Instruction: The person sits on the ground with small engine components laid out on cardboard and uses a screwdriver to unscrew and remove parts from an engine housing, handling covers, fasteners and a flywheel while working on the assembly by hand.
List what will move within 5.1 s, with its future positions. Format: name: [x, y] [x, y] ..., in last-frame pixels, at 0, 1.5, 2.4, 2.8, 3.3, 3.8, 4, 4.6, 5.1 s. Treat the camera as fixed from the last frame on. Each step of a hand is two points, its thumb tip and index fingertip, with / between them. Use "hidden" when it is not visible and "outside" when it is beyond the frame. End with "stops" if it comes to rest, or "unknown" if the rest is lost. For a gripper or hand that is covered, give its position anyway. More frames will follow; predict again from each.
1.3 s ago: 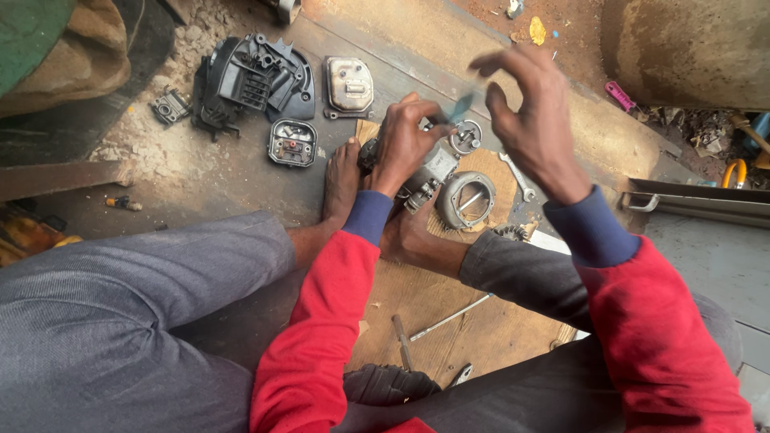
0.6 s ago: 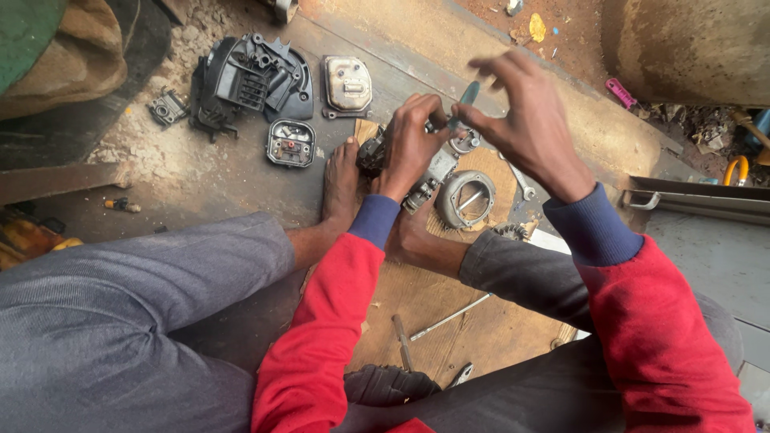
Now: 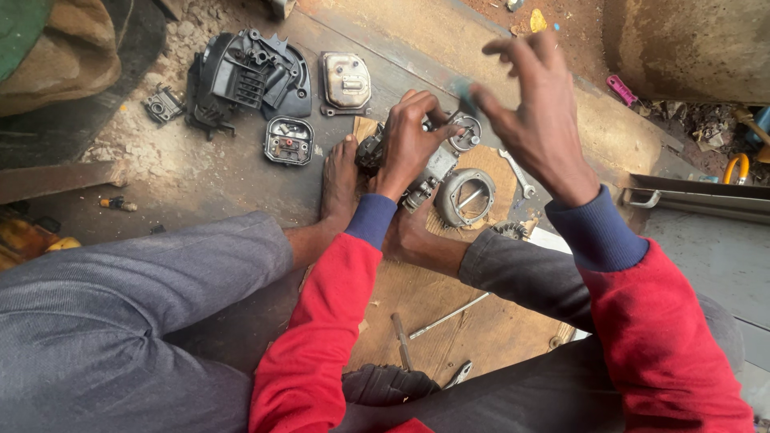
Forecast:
teal T-handle screwdriver: [462, 94] [471, 97] [467, 91] [461, 104] [494, 65] [473, 76] [462, 85] [443, 84] [416, 77]
small metal engine housing: [419, 167] [419, 166] [419, 165] [418, 163] [417, 164] [411, 154] [411, 154] [411, 154] [419, 147]
left hand: [459, 132]/[441, 119] [450, 131]/[437, 122] [451, 148]/[438, 119] [421, 128]/[425, 132] [430, 132]/[436, 117] [331, 56]/[339, 81] [351, 74]/[357, 95] [387, 113]/[380, 94] [442, 193]/[387, 108]
right hand: [478, 91]/[485, 61] [461, 130]/[466, 67] [451, 133]/[463, 65] [462, 117]/[455, 94] [493, 74]/[495, 53] [471, 82]/[475, 68] [459, 92]/[464, 78] [445, 94]/[447, 80] [438, 95]/[430, 71]

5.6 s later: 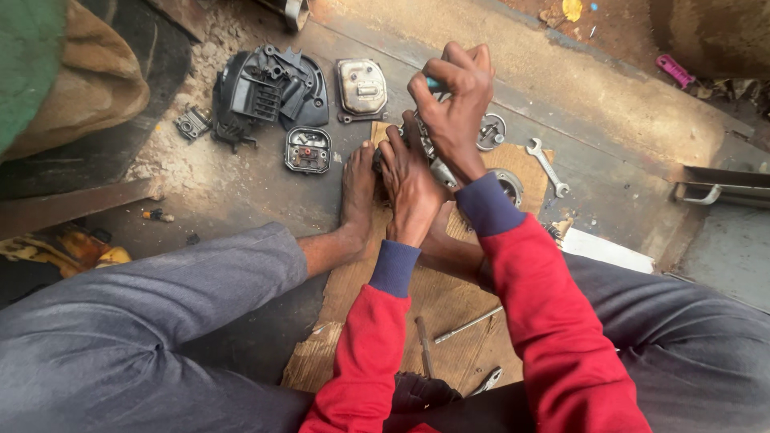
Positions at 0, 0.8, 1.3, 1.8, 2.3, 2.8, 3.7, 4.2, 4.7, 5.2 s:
teal T-handle screwdriver: [433, 85] [422, 96] [426, 115] [466, 157] [457, 186] [468, 188] [444, 189] [461, 193] [451, 189] [454, 180]
small metal engine housing: [426, 156] [435, 154] [426, 176] [426, 204] [419, 220] [419, 218] [422, 227] stops
left hand: [457, 181]/[403, 118] [448, 199]/[399, 114] [437, 208]/[391, 128] [418, 218]/[417, 150] [407, 254]/[419, 172] [430, 212]/[421, 163] [436, 189]/[439, 180] [435, 187]/[429, 179] [425, 187]/[442, 174] [439, 176]/[425, 173]
right hand: [415, 78]/[430, 86] [435, 99]/[417, 89] [404, 138]/[406, 89] [461, 175]/[455, 115] [471, 201]/[448, 189] [461, 207]/[472, 155] [458, 196]/[447, 177] [449, 195]/[464, 159] [453, 195]/[460, 151] [448, 190]/[466, 166]

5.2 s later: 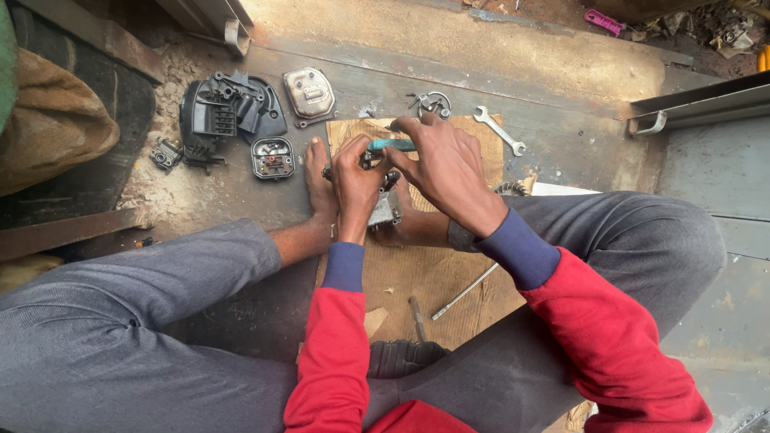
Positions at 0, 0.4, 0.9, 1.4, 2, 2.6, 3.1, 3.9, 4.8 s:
left hand: [388, 152]/[375, 152] [373, 164]/[385, 149] [382, 158]/[391, 149] [392, 157]/[391, 152] [386, 158]/[386, 148] [394, 161]/[392, 148] [395, 159]/[385, 151] stops
right hand: [386, 154]/[400, 131] [403, 150]/[384, 129] [398, 158]/[381, 150] [396, 153]/[380, 139] [397, 164]/[384, 151] [398, 155]/[388, 136] [395, 158]/[394, 123] [400, 141]/[395, 129] [426, 121]/[419, 119]

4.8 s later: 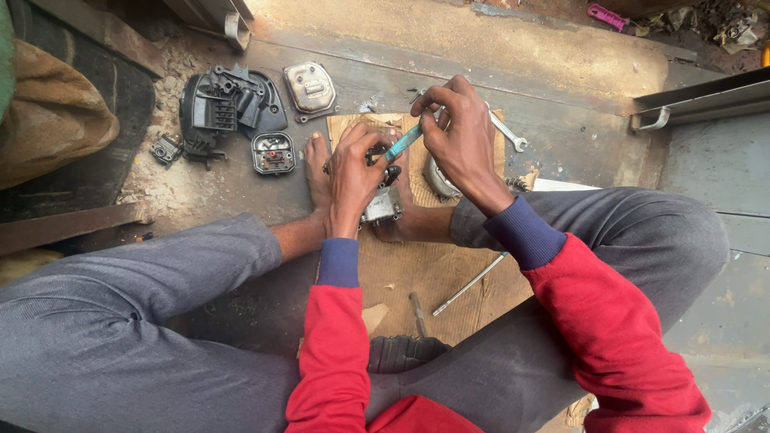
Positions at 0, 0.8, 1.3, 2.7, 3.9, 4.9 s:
teal T-handle screwdriver: [405, 141] [398, 131] [403, 134] [404, 129] [395, 154] [389, 179]
small metal engine housing: [379, 191] [380, 191] [378, 188] [360, 181] [365, 186] [376, 184]
left hand: [390, 153]/[386, 144] [387, 152]/[379, 140] [395, 152]/[383, 145] [398, 172]/[402, 185] [295, 157]/[309, 143] [324, 165]/[338, 163]
right hand: [428, 115]/[421, 113] [398, 166]/[407, 159] [388, 159]/[393, 160] [390, 142]/[390, 124] [386, 163]/[387, 148] [400, 196]/[405, 188]

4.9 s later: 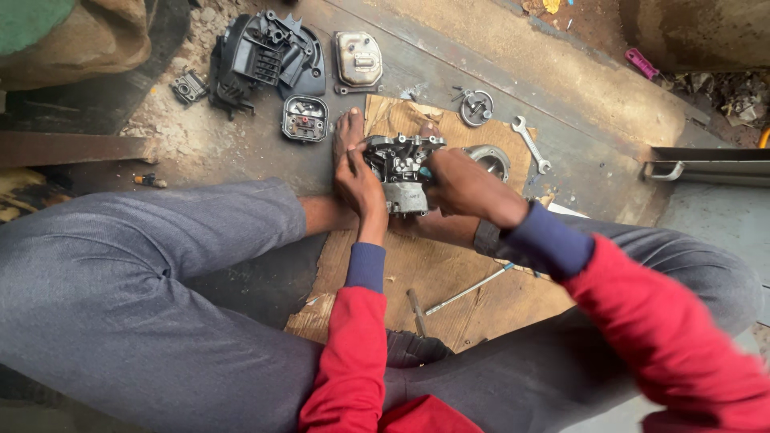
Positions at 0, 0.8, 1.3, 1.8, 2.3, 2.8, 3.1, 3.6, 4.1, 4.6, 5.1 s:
teal T-handle screwdriver: [426, 173] [432, 173] hidden hidden hidden [441, 163] [456, 166] [466, 164] [469, 162] [440, 174] [435, 175]
small metal engine housing: [401, 174] [411, 175] [417, 175] [412, 158] [404, 175] [406, 176] [405, 174] [407, 171] [409, 170] [409, 170] [402, 163]
left hand: [353, 143]/[365, 144] [383, 140]/[362, 115] [378, 135]/[359, 113] [388, 134]/[375, 129] [359, 135]/[369, 132] [376, 159]/[379, 155] [376, 148]/[377, 143] [387, 150]/[389, 146] [389, 149]/[391, 145] [394, 149]/[395, 143] [412, 190]/[418, 169]
right hand: [434, 193]/[439, 186] [450, 204]/[437, 188] [463, 199]/[435, 184] [403, 203]/[382, 192] [435, 176]/[443, 124] [451, 188]/[445, 152] [450, 176]/[443, 150] [456, 173]/[448, 149] [459, 171]/[452, 147] [464, 191]/[438, 152] [425, 222]/[410, 195]

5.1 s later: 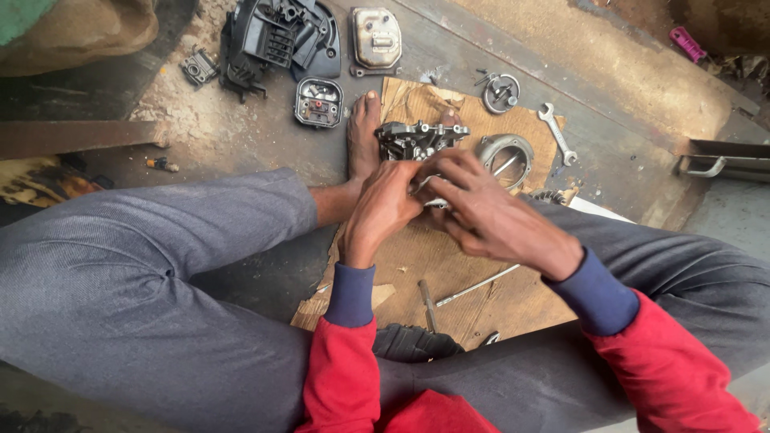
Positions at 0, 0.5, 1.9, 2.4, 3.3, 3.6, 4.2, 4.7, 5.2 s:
teal T-handle screwdriver: [454, 171] [449, 172] [449, 156] [447, 166] [451, 159] [453, 157] [441, 161] [430, 169] [443, 169]
small metal engine housing: [419, 154] [422, 162] [425, 167] stops
left hand: [428, 183]/[436, 161] [433, 176]/[441, 161] [431, 173]/[436, 157] [440, 169]/[427, 153] [426, 168]/[432, 150] [435, 172]/[426, 156] [433, 169]/[429, 150] [435, 168]/[431, 151] [439, 173]/[436, 149]
right hand: [441, 220]/[427, 192] [471, 197]/[444, 186] [435, 222]/[453, 190] [449, 185]/[455, 149] [451, 208]/[446, 181] [453, 187]/[456, 142] [455, 183]/[446, 152] stops

